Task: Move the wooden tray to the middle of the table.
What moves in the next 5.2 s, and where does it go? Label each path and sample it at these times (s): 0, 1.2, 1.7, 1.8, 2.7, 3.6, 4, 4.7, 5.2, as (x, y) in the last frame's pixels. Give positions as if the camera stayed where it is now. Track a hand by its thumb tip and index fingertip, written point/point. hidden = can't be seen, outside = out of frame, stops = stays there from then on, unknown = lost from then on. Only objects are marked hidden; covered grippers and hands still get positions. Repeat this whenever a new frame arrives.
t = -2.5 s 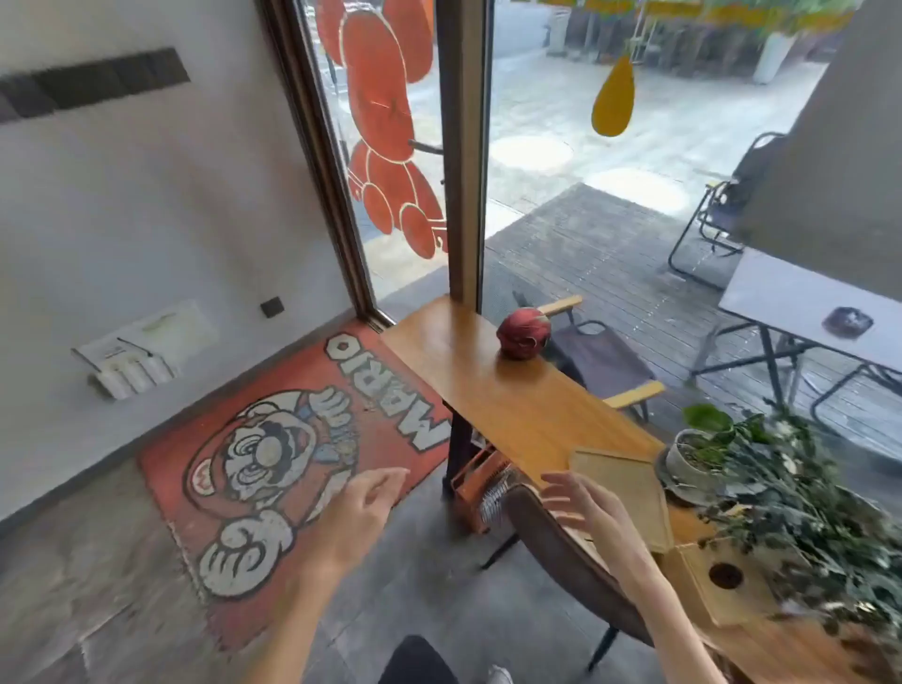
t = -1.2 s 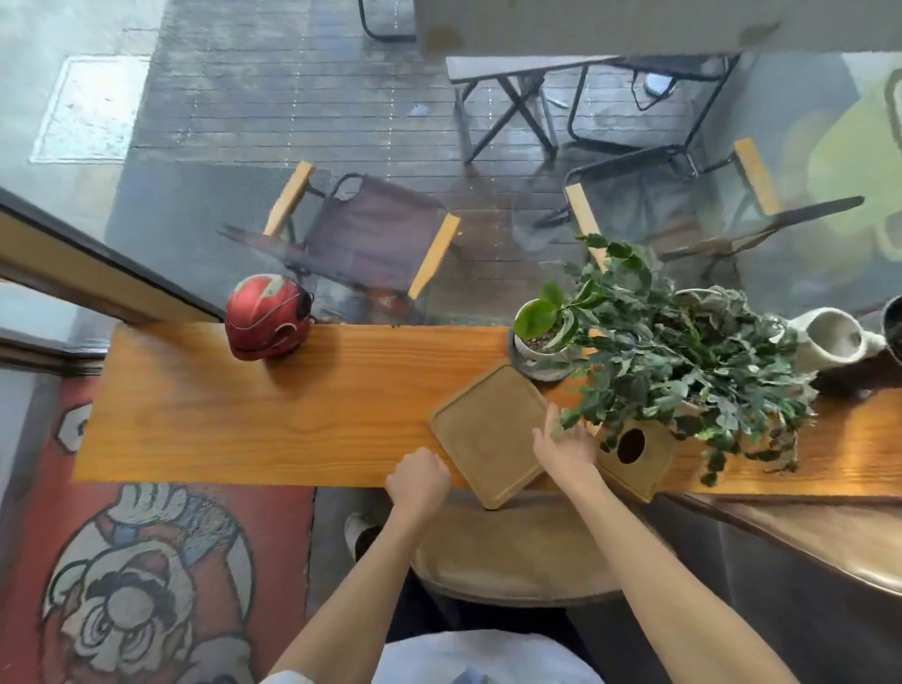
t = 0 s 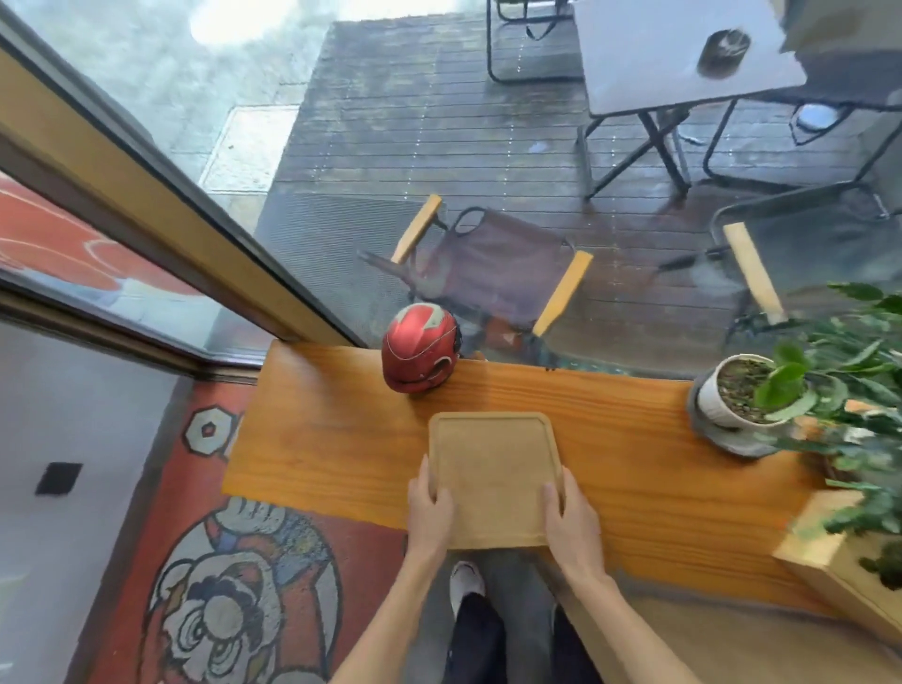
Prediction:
square wooden tray: (495, 478) (507, 428) (506, 424) stops
left hand: (443, 485)/(421, 455) (461, 419)/(451, 398) (457, 416)/(448, 395) (457, 416)/(449, 396) (478, 481)/(474, 434) (477, 479)/(472, 435) (475, 476)/(472, 433) (476, 478)/(469, 429) (475, 480)/(464, 432)
right hand: (550, 481)/(565, 466) (558, 438)/(573, 427) (558, 436)/(571, 422) (559, 436)/(571, 423) (542, 483)/(552, 451) stops

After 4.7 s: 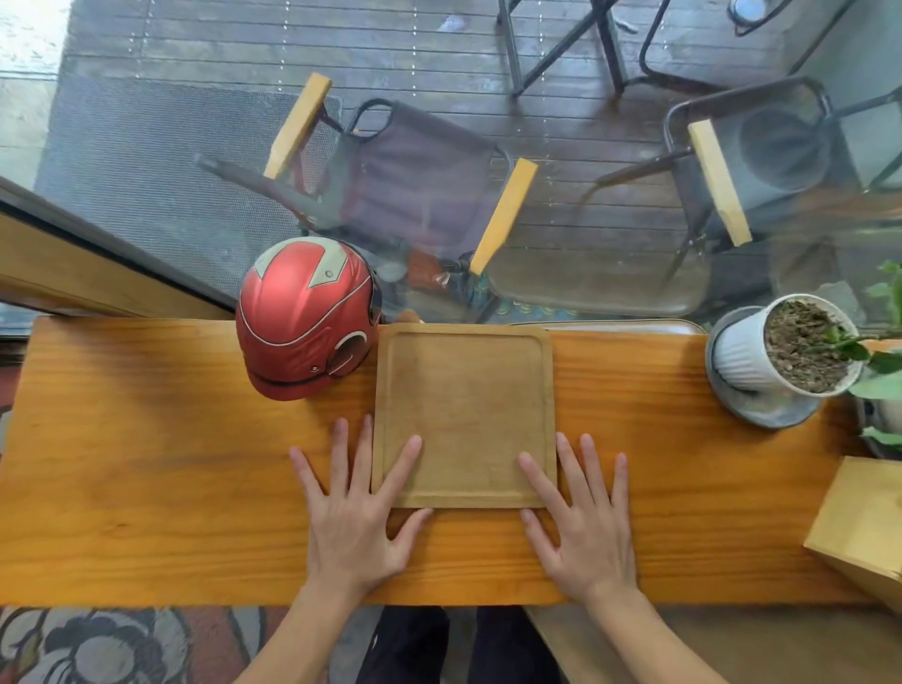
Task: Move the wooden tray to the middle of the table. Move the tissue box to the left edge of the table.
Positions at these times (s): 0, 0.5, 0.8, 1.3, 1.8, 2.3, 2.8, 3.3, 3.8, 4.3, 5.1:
wooden tissue box: (861, 523) (861, 523) (861, 523) (861, 523) (861, 523) (861, 523) (821, 507) (698, 482) (262, 651) (45, 674) (102, 506)
left hand: (425, 506)/(407, 434) (424, 507)/(399, 439) (424, 504)/(398, 438) (425, 502)/(399, 438) (427, 506)/(403, 442) (439, 565)/(403, 487) (891, 561)/(821, 507) (856, 610)/(766, 567) outside outside outside
right hand: (527, 507)/(530, 451) (528, 506)/(528, 449) (528, 509)/(529, 448) (528, 503)/(530, 449) (524, 510)/(523, 454) (657, 551)/(628, 555) outside (898, 599)/(855, 553) outside outside outside

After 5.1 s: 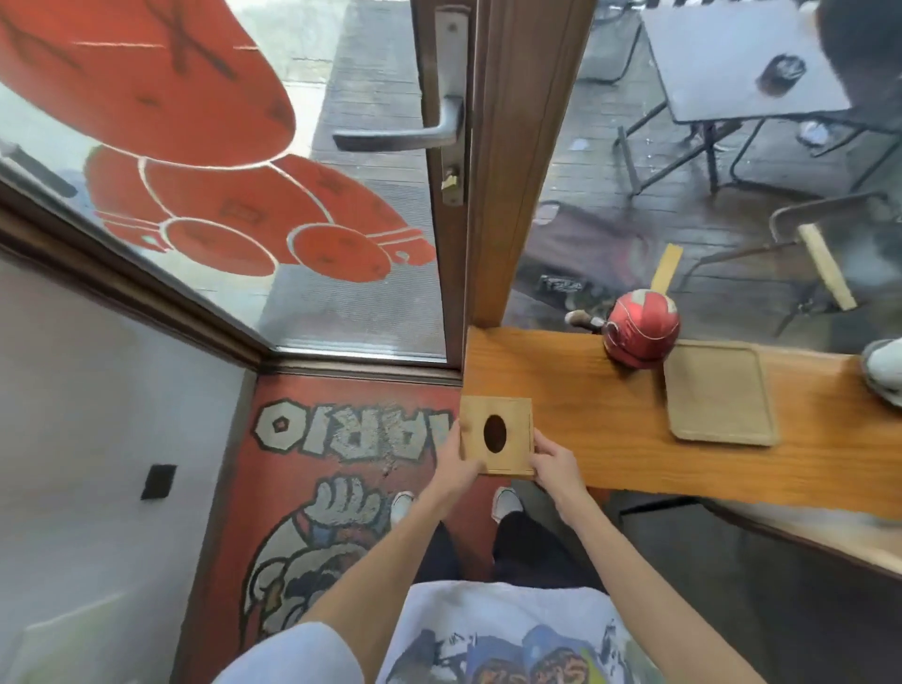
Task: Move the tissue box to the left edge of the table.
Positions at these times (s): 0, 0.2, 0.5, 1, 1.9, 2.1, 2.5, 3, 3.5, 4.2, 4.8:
left hand: (484, 469)/(475, 423) (477, 463)/(476, 415) (479, 463)/(470, 418) (481, 440)/(462, 421) (482, 447)/(468, 426) (475, 446)/(464, 429) (467, 451)/(463, 436) (474, 450)/(462, 432) (484, 448)/(466, 422) (480, 437)/(459, 422) (487, 433)/(467, 408)
right hand: (528, 460)/(529, 428) (523, 455)/(529, 427) (526, 461)/(532, 431) (553, 485)/(543, 441) (514, 477)/(534, 434) (511, 480)/(530, 434) (513, 482)/(529, 436) (521, 487)/(529, 438) (522, 447)/(515, 464) (532, 455)/(530, 471) (498, 428)/(530, 421)

